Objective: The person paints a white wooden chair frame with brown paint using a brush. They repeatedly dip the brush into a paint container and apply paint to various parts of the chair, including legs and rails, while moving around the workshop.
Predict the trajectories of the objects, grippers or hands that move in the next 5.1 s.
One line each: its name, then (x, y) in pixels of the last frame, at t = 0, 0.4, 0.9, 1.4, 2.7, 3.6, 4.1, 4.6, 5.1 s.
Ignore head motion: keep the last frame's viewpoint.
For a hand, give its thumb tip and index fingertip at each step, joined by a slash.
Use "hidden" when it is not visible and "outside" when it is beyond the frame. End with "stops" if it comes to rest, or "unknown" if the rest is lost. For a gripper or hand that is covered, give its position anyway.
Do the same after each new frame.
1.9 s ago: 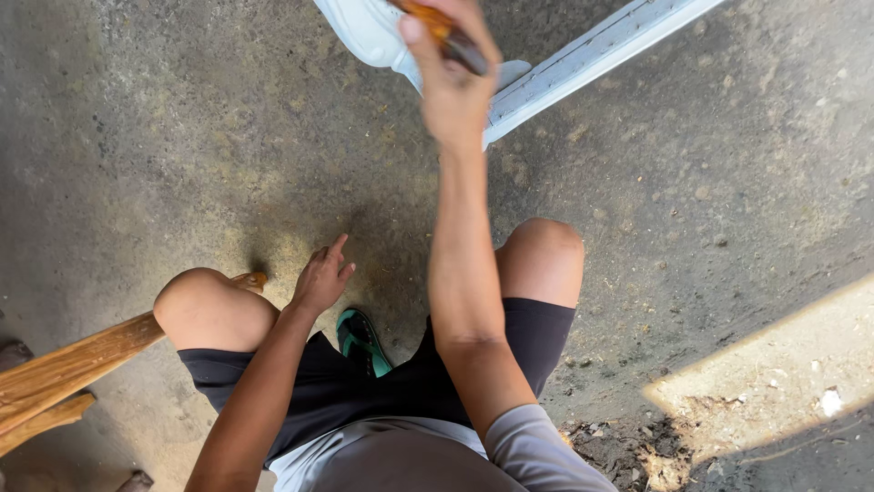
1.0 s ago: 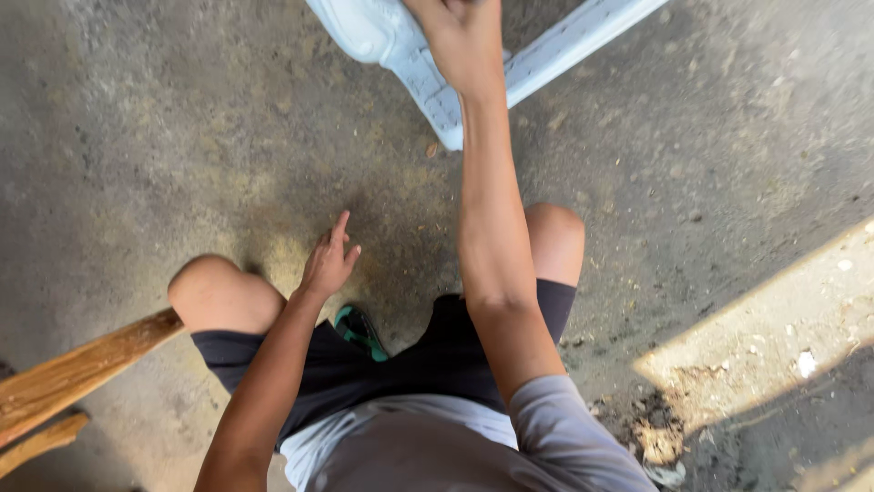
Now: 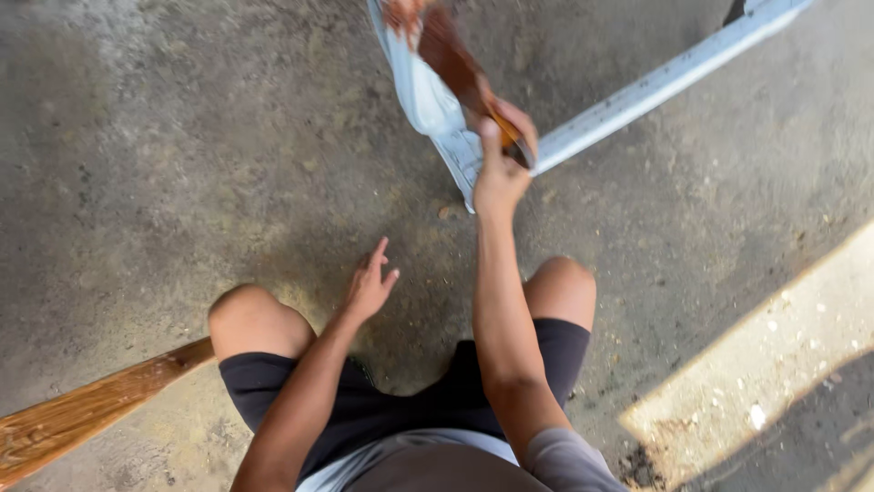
paintbrush with orange handle: (472, 90) (448, 90) (590, 145) outside hidden hidden hidden hidden hidden
left hand: (396, 267)/(382, 233) (417, 254)/(395, 217) (272, 116)/(251, 54) outside outside outside outside unknown
right hand: (482, 113)/(494, 95) (463, 122)/(474, 109) (596, 154)/(607, 133) outside unknown

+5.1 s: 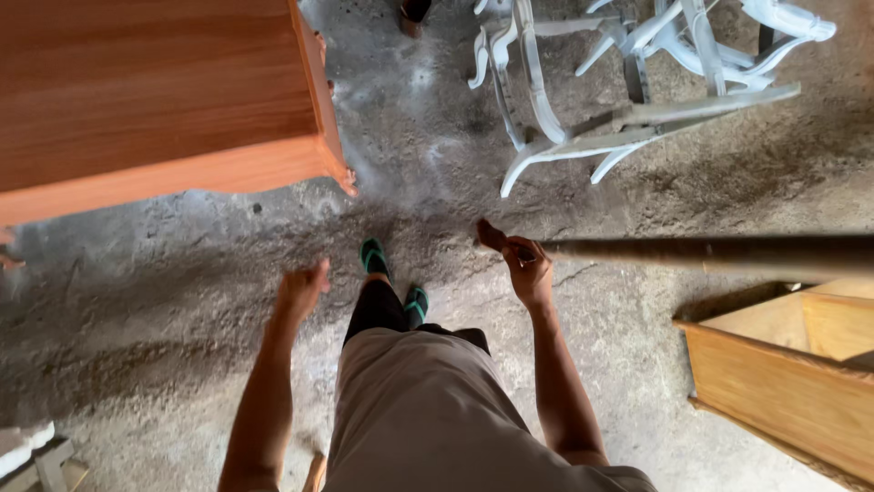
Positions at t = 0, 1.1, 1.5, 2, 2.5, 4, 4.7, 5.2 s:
paintbrush with orange handle: (501, 243) outside outside outside outside outside (442, 10) outside
left hand: (325, 261)/(323, 285) (391, 6)/(391, 18) outside outside (403, 18)/(402, 28) (402, 24)/(399, 34) (400, 32)/(396, 40) outside
right hand: (505, 248)/(510, 238) outside outside outside outside outside (447, 6)/(449, 8) outside

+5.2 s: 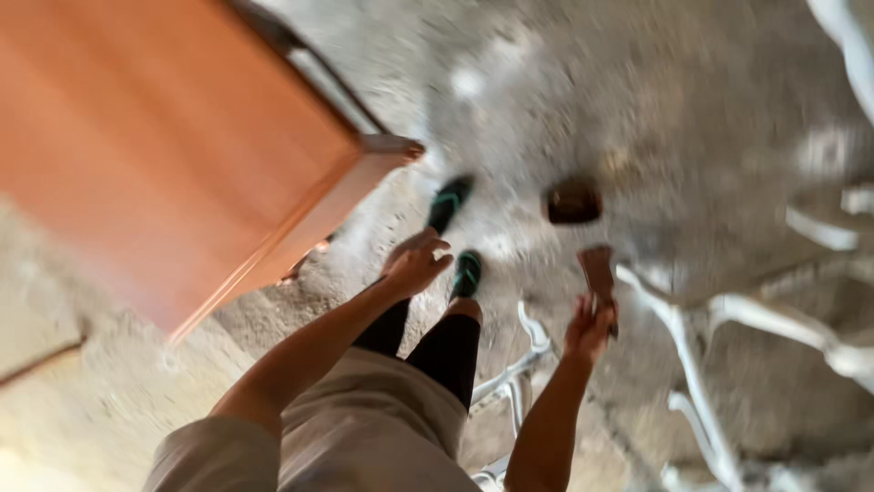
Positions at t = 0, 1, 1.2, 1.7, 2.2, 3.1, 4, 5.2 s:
paintbrush with orange handle: (599, 284) outside outside outside outside outside outside outside
left hand: (447, 258)/(442, 246) outside/(197, 491) outside outside outside outside outside outside
right hand: (613, 307)/(618, 291) outside outside outside outside outside outside outside

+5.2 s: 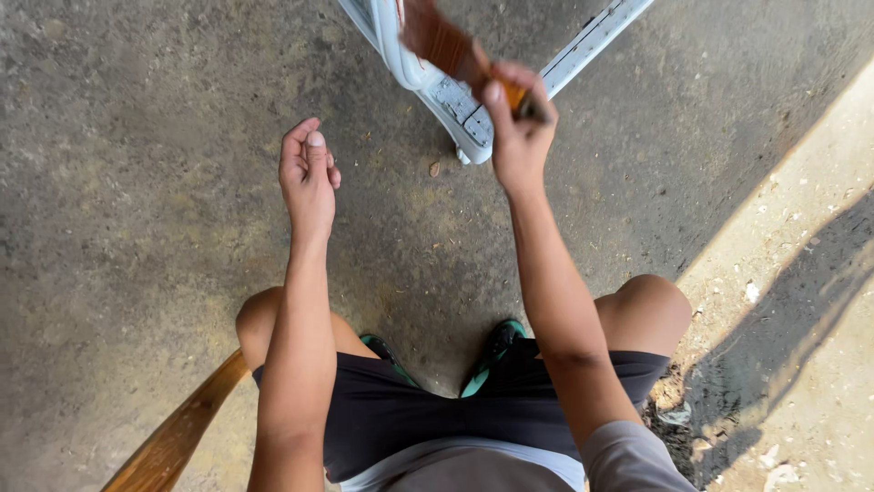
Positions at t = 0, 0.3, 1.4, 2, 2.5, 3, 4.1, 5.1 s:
paintbrush with orange handle: (471, 64) (486, 124) (320, 47) (284, 2) (336, 23) (290, 22) (372, 54) (348, 72)
left hand: (313, 137)/(319, 124) (312, 140)/(317, 128) (281, 132)/(284, 116) (275, 124)/(274, 110) (287, 126)/(289, 111) (297, 124)/(294, 106) (289, 127)/(290, 112) (257, 135)/(263, 120)
right hand: (493, 100)/(498, 84) (494, 151)/(501, 138) (323, 99)/(316, 75) (241, 53)/(228, 6) (311, 86)/(300, 56) (257, 73)/(258, 63) (360, 113)/(368, 98) (320, 100)/(319, 79)

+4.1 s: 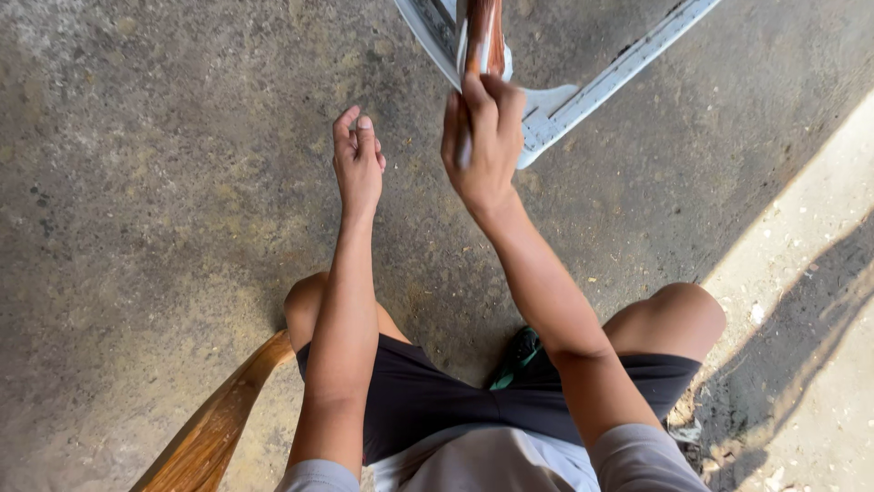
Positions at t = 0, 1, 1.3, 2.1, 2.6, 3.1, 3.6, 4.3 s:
paintbrush with orange handle: (477, 55) (419, 81) (404, 104) (436, 128) (454, 121) (480, 119) (502, 140) (515, 117)
left hand: (365, 125)/(361, 114) (333, 132)/(336, 120) (306, 141)/(311, 127) (295, 144)/(298, 129) (307, 137)/(303, 117) (314, 139)/(304, 126) (319, 138)/(308, 122) (325, 141)/(315, 128)
right hand: (454, 107)/(469, 92) (389, 105)/(393, 85) (389, 125)/(384, 106) (423, 146)/(416, 132) (418, 167)/(429, 139) (463, 153)/(477, 144) (493, 167)/(507, 159) (527, 138)/(537, 128)

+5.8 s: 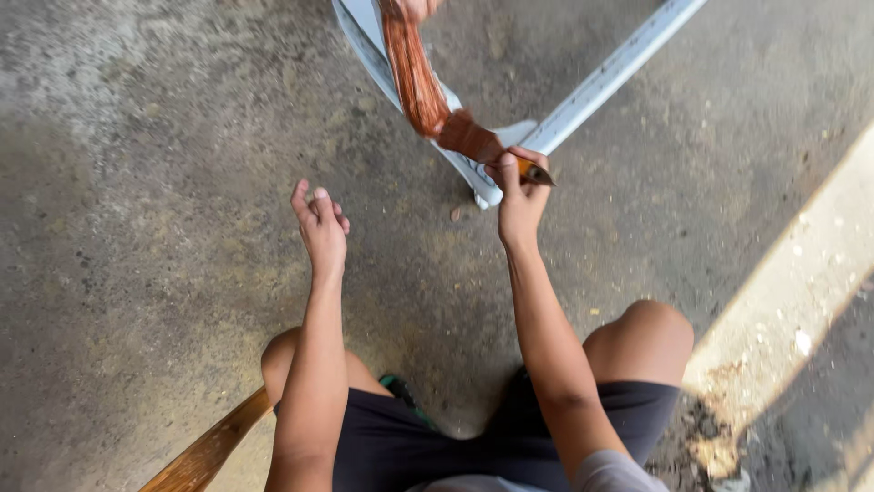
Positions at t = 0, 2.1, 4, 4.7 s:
paintbrush with orange handle: (489, 149) hidden hidden outside
left hand: (320, 189)/(306, 178) (658, 137)/(581, 164) (597, 108)/(531, 128) (615, 126)/(548, 153)
right hand: (509, 154)/(511, 149) outside unknown

